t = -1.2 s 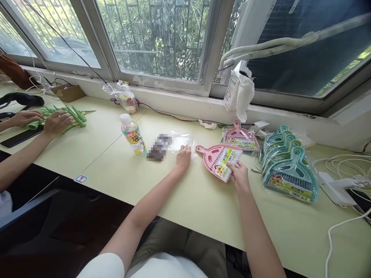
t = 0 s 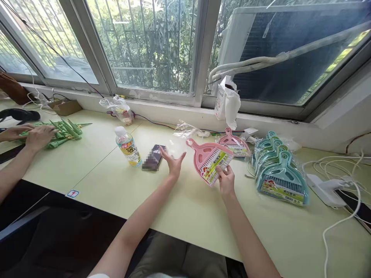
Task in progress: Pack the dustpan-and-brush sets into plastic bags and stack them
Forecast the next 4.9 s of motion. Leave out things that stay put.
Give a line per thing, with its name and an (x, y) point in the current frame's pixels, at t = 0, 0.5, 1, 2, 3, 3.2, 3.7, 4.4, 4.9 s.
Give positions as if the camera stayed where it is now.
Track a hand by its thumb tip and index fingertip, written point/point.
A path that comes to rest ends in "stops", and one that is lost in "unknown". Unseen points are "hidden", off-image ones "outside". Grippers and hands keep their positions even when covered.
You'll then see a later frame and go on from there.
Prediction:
clear plastic bag: (179, 139) (184, 142) (182, 147) (186, 145) (189, 140) (193, 143) (203, 153) (211, 157) (213, 157)
left hand: (183, 152)/(163, 144) (185, 154)/(184, 146) (185, 160)/(188, 155) (187, 163)/(194, 151) (192, 155)/(189, 146) (200, 163)/(196, 152) (207, 168)/(209, 165) (205, 168)/(203, 159) (209, 171)/(201, 156)

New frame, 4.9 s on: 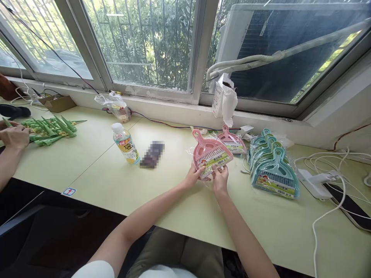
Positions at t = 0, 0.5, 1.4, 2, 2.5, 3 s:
pink dustpan-and-brush set: (212, 154) (194, 150) (202, 157) (211, 153) (291, 209) (294, 199)
clear plastic bag: (210, 154) (194, 150) (202, 157) (211, 153) (291, 209) (294, 199)
left hand: (207, 168)/(198, 153) (187, 156)/(188, 150) (194, 164)/(196, 161) (200, 159)/(200, 159) (269, 220)/(267, 204) (259, 180)/(260, 182)
right hand: (213, 164)/(219, 161) (223, 162)/(220, 156) (218, 162)/(219, 157) (228, 161)/(227, 154) (317, 229)/(310, 222) (324, 221)/(314, 219)

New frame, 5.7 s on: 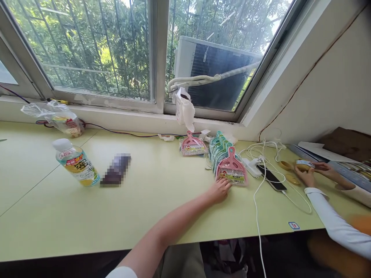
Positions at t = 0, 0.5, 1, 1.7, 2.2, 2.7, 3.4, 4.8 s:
pink dustpan-and-brush set: (231, 171) (231, 170) (231, 165) (231, 159) (232, 166) (231, 167) (235, 182) (235, 182)
clear plastic bag: (231, 171) (231, 170) (231, 165) (231, 159) (232, 166) (231, 167) (235, 184) (235, 184)
pink dustpan: (192, 145) (192, 145) (192, 145) (192, 145) (192, 145) (192, 145) (191, 146) (167, 156)
pink brush with white bristles: (192, 146) (192, 146) (192, 146) (192, 146) (192, 146) (192, 146) (191, 147) (167, 156)
clear plastic bag: (192, 147) (192, 147) (192, 147) (192, 147) (192, 147) (192, 147) (191, 147) (163, 157)
colorful label card: (193, 151) (193, 151) (193, 151) (193, 151) (193, 151) (193, 151) (194, 151) (172, 162)

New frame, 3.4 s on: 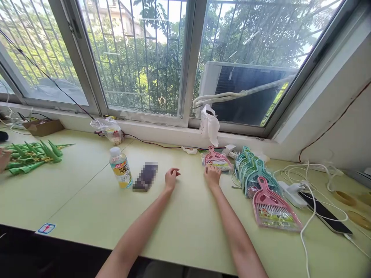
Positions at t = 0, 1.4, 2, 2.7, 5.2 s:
pink dustpan: (216, 160) (193, 168) (202, 171) (202, 169) (182, 168)
pink brush with white bristles: (216, 161) (193, 168) (202, 171) (202, 169) (182, 170)
clear plastic bag: (217, 161) (190, 169) (176, 166) (165, 159) (165, 159)
colorful label card: (219, 165) (197, 175) (207, 175) (207, 174) (214, 185)
left hand: (175, 172)/(179, 170) (187, 174)/(185, 168) (168, 164)/(173, 165) (179, 168)/(184, 171) (174, 167)/(175, 165)
right hand: (207, 169)/(206, 168) (199, 178)/(200, 176) (209, 178)/(213, 173) (208, 178)/(212, 173) (214, 191)/(205, 178)

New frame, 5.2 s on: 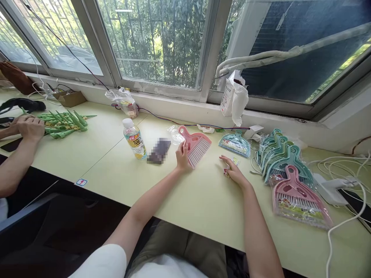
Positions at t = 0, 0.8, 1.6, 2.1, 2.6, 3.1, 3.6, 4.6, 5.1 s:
pink dustpan: (195, 145) (207, 166) (193, 165) (191, 164) (191, 163) (192, 163) (200, 165) (217, 173) (217, 172)
pink brush with white bristles: (195, 148) (211, 165) (227, 177) (219, 175) (217, 175) (217, 175) (225, 170) (216, 176) (216, 175)
colorful label card: (228, 167) hidden hidden (226, 159) stops
left hand: (187, 144)/(188, 142) (207, 156)/(211, 151) (189, 152)/(187, 155) (185, 148)/(186, 149) (185, 147)/(185, 149) (186, 149)/(185, 153) (191, 154)/(189, 156) (198, 159)/(205, 156) (201, 163)/(206, 163)
right hand: (228, 172)/(220, 159) (213, 159)/(217, 160) (224, 165)/(229, 172) (224, 165)/(227, 168) (221, 164)/(225, 170) (219, 166)/(224, 170) (224, 161)/(228, 163) (211, 165)/(212, 165) (208, 165)/(209, 166)

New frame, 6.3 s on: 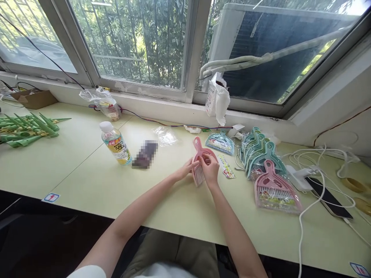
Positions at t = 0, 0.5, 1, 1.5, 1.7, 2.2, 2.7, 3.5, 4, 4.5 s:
pink dustpan: (201, 162) (188, 150) (190, 151) (189, 151) (188, 151) (188, 152) (188, 152) (195, 153) (194, 151) (202, 150)
pink brush with white bristles: (200, 165) (188, 151) (190, 152) (189, 153) (189, 153) (189, 154) (188, 154) (195, 153) (194, 151) (202, 150)
colorful label card: (226, 166) (220, 167) (213, 175) (216, 180) (214, 180) (211, 179) (207, 175) (200, 161) (198, 158) (208, 156)
left hand: (197, 161)/(199, 153) (187, 155)/(184, 148) (186, 156)/(184, 148) (185, 156)/(184, 148) (185, 155)/(185, 147) (185, 156)/(184, 148) (184, 156)/(183, 149) (194, 165)/(191, 150) (192, 160)/(189, 148) (178, 154)/(178, 146)
right hand: (202, 157)/(201, 154) (215, 166)/(210, 161) (209, 169)/(211, 166) (210, 174)/(209, 170) (210, 174)/(208, 169) (207, 173)/(205, 168) (208, 176)/(207, 171) (205, 157)/(208, 160) (199, 160)/(197, 158) (206, 159)/(207, 157)

